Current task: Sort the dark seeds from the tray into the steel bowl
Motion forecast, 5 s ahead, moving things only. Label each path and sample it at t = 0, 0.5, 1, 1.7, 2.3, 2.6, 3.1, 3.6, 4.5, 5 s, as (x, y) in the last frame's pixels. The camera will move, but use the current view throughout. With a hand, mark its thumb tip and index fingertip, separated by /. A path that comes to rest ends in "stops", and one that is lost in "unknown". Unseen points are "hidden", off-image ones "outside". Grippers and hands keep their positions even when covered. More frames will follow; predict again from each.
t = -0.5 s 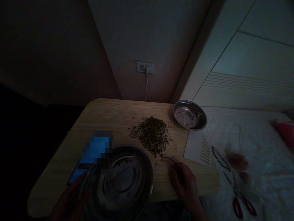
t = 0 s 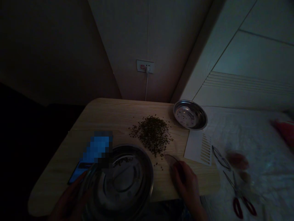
large steel bowl: (118, 182) (126, 204) outside outside outside outside outside outside outside outside
clear plastic scraper: (170, 161) (171, 162) (174, 165) (176, 161) (177, 166) (176, 167) (171, 176) (172, 168) (168, 167) (163, 169)
left hand: (93, 187)/(85, 177) (98, 202)/(100, 187) outside/(111, 196) outside/(138, 203) outside/(146, 210) outside/(145, 204) (131, 220)/(135, 193) (133, 215)/(139, 190) (134, 213)/(140, 191) (134, 213)/(139, 191)
right hand: (176, 170)/(174, 166) (177, 172)/(175, 169) (179, 175)/(178, 174) (181, 172)/(179, 170) (183, 173)/(182, 172) (182, 175)/(181, 174) (179, 183)/(178, 182) (178, 173)/(177, 174) (175, 172)/(175, 172) (172, 174)/(171, 174)

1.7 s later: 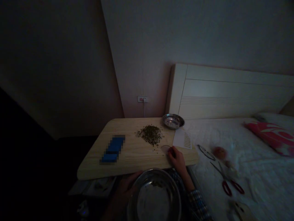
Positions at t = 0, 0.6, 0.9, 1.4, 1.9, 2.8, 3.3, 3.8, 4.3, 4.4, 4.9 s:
large steel bowl: (154, 197) (161, 206) (161, 205) (158, 201) stops
clear plastic scraper: (166, 149) (167, 152) (167, 154) (164, 159) (164, 154) (161, 154) (158, 155) (156, 161) (160, 151) stops
left hand: (139, 187)/(143, 175) (143, 191)/(148, 179) (143, 190)/(147, 176) (139, 186)/(140, 170) (140, 187)/(143, 171) stops
right hand: (170, 155)/(169, 155) (171, 156)/(171, 156) (171, 158)/(171, 158) (170, 163)/(169, 163) (168, 156)/(168, 159) (166, 156)/(166, 157) (164, 157)/(164, 158) (161, 160)/(161, 162) (165, 153)/(165, 154) stops

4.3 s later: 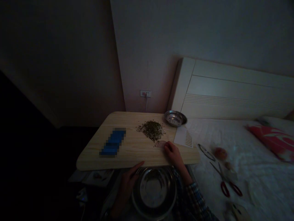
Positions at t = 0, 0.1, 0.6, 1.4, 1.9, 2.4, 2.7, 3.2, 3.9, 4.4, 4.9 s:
large steel bowl: (154, 192) (154, 192) (155, 192) (154, 192) (154, 192) (155, 192) (155, 193) (154, 192) (154, 190) (154, 186) (155, 181)
clear plastic scraper: (161, 145) (162, 144) (160, 144) (158, 146) (156, 145) (159, 147) (158, 149) (157, 148) (157, 158) (158, 149) (157, 149)
right hand: (166, 147)/(165, 149) (166, 146)/(165, 147) (165, 147)/(163, 147) (163, 148)/(162, 148) (162, 148)/(161, 149) (164, 149)/(163, 150) (163, 151)/(163, 153) (162, 150)/(162, 151) (162, 157)/(162, 158) (163, 151)/(164, 154) (162, 150)/(162, 152)

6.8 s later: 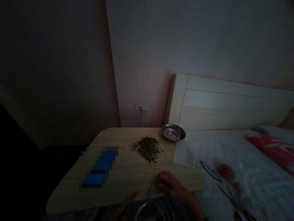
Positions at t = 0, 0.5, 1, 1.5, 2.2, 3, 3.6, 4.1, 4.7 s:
clear plastic scraper: (154, 187) (159, 165) (152, 167) (151, 174) (154, 187) (159, 174) (161, 169) (166, 159) (163, 160)
right hand: (159, 186)/(158, 187) (161, 168)/(160, 170) (158, 170)/(157, 170) (158, 174)/(156, 176) (159, 185)/(158, 187) (165, 176)/(166, 180) (167, 171)/(168, 176) (170, 163)/(168, 165) (167, 163)/(166, 166)

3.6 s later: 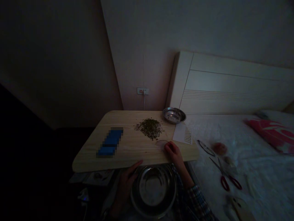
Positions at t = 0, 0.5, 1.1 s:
clear plastic scraper: (161, 144) (166, 137) (163, 138)
right hand: (166, 146)/(167, 149) (169, 140)/(168, 142) (167, 140)/(166, 142)

